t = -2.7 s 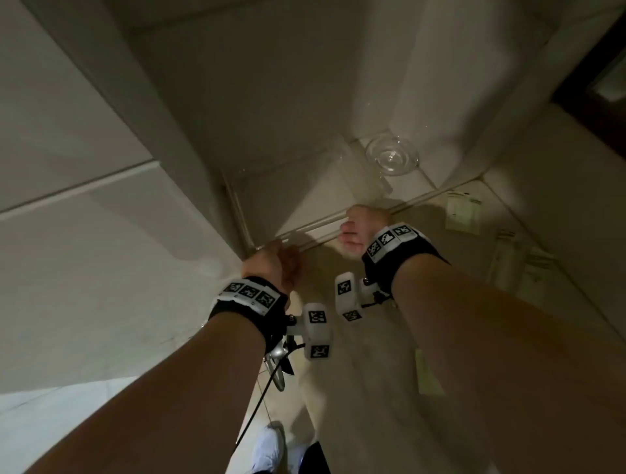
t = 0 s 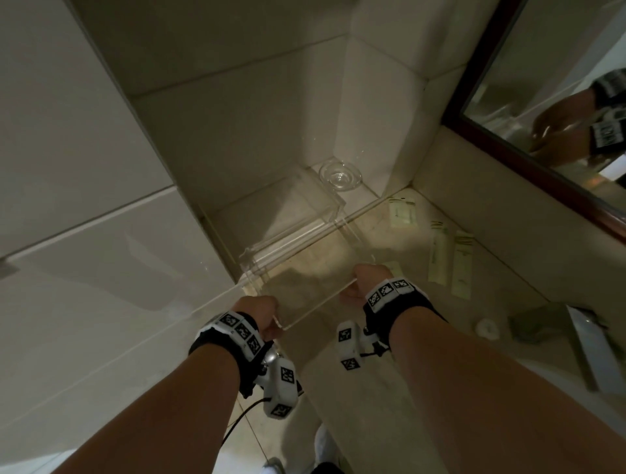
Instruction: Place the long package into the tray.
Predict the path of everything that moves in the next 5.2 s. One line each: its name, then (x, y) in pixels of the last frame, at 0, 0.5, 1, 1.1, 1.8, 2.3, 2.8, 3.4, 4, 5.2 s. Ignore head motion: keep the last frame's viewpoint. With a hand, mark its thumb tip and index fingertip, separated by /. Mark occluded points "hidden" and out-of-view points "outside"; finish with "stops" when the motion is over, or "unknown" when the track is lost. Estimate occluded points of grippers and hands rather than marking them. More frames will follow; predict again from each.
clear acrylic tray: (310, 270) (313, 255) stops

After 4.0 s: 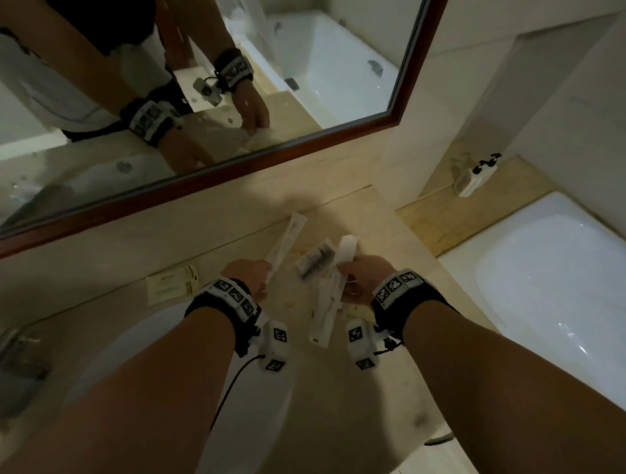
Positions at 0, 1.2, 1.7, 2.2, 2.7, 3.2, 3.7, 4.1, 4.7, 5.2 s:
long white package: (333, 291) (322, 264) (280, 254) (221, 319) (105, 448) outside outside hidden outside outside
long white package: (283, 248) (275, 252) (200, 240) (130, 337) outside outside outside outside outside outside
left hand: (271, 264)/(267, 271) (261, 290)/(259, 283) (194, 306)/(191, 301) (80, 443)/(92, 418) outside unknown
right hand: (339, 269)/(337, 270) (336, 233)/(331, 237) (293, 200)/(286, 207) (203, 253)/(202, 262) (36, 390)/(54, 369) unknown

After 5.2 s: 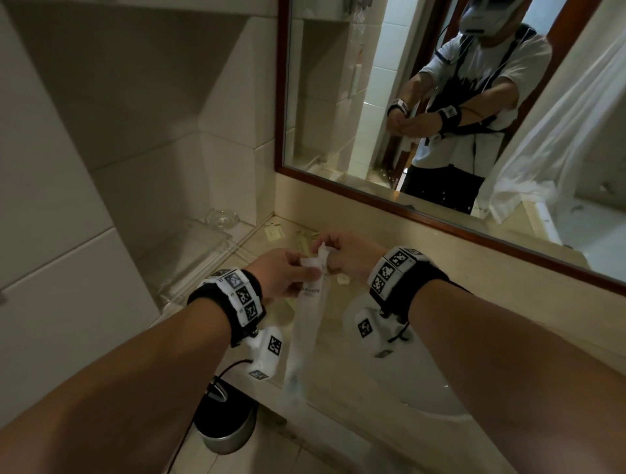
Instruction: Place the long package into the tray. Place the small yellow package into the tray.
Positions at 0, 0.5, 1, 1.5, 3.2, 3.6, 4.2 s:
long white package: (318, 308) (272, 309) (247, 266) (227, 274) (209, 277) stops
long white package: (304, 327) (263, 313) (242, 265) (221, 276) (203, 274) stops
left hand: (318, 276)/(318, 272) (264, 266)/(264, 263) (242, 279)/(235, 279) (201, 292)/(194, 290) (219, 305)/(212, 283) (219, 305)/(217, 282) (243, 259)/(235, 249)
right hand: (330, 265)/(316, 254) (262, 281)/(265, 271) (256, 242)/(258, 240) (238, 254)/(241, 257) (234, 264)/(233, 260) (232, 264)/(230, 261) (279, 243)/(275, 243)

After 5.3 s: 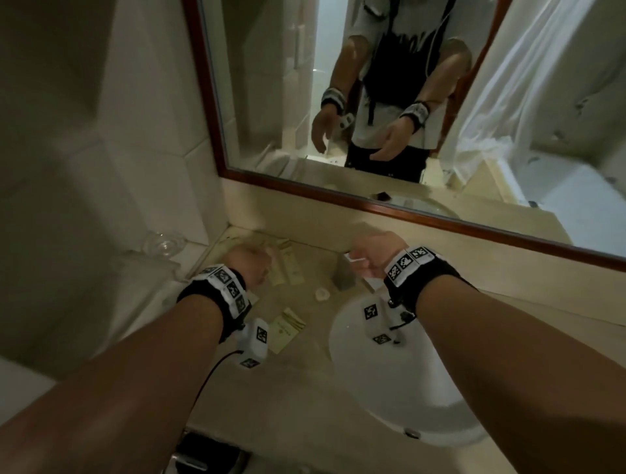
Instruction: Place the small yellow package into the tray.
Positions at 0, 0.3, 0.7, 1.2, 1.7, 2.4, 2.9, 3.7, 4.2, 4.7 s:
slim yellow striped package: (291, 263) (291, 263) (291, 263) (291, 263) (282, 259) (275, 261) (247, 262) (255, 237) (249, 232) (256, 227)
slim yellow striped package: (275, 264) (275, 264) (275, 264) (275, 264) (275, 264) (275, 264) (276, 260) (283, 220) (306, 233) (296, 248)
left hand: (265, 256)/(269, 261) (254, 266)/(256, 269) (267, 264)/(269, 265) (260, 266)/(260, 264) (284, 263)/(278, 269) (273, 262)/(272, 264) (252, 271)/(251, 265) (256, 250)/(252, 242) (265, 252)/(263, 248) (282, 252)/(275, 247)
right hand: (360, 248)/(353, 249) (328, 247)/(326, 251) unknown

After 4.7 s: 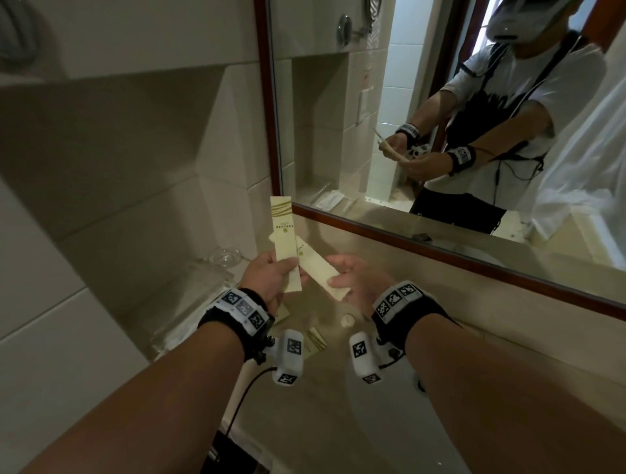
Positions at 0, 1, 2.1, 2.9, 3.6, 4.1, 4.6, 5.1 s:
slim yellow striped package: (286, 244) (250, 273) (219, 331) (220, 331) (223, 331) (224, 327) stops
slim yellow striped package: (315, 265) (263, 278) (233, 328) (225, 337) (224, 337) (223, 333) (223, 333) (225, 329)
left hand: (298, 263)/(294, 259) (248, 301)/(247, 291) (199, 351)/(199, 349) (198, 344)/(208, 338) (198, 361)/(224, 336) (198, 353)/(223, 330) (198, 351)/(219, 324) (218, 347)/(229, 332)
right hand: (324, 285)/(321, 263) (269, 262)/(267, 263) (251, 305)/(257, 307) (242, 318)/(248, 311) (248, 319)/(248, 312) (249, 324)/(246, 311) (242, 326)/(245, 318) (247, 323)/(255, 319)

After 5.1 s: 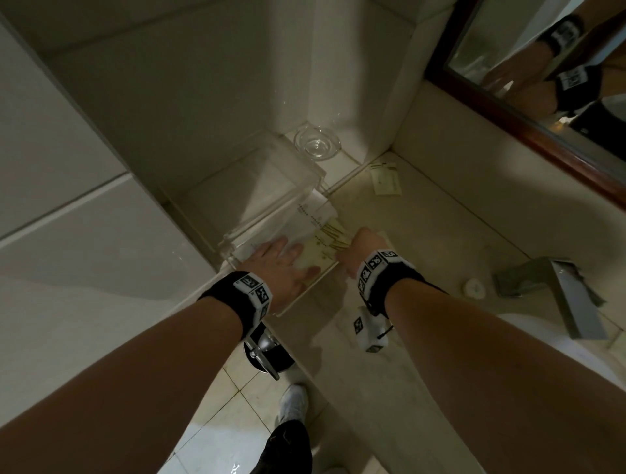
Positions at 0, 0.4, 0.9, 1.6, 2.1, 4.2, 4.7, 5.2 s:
left hand: (306, 283)/(319, 262) (307, 284)/(318, 258) (308, 285)/(310, 251) (305, 282)/(311, 259) (307, 285)/(315, 258) (477, 214)/(461, 219) outside/(594, 259) outside
right hand: (341, 253)/(352, 251) (330, 255)/(339, 257) (326, 252)/(340, 252) (343, 247)/(350, 241) (340, 250)/(339, 248) (591, 237)/(592, 240) outside outside

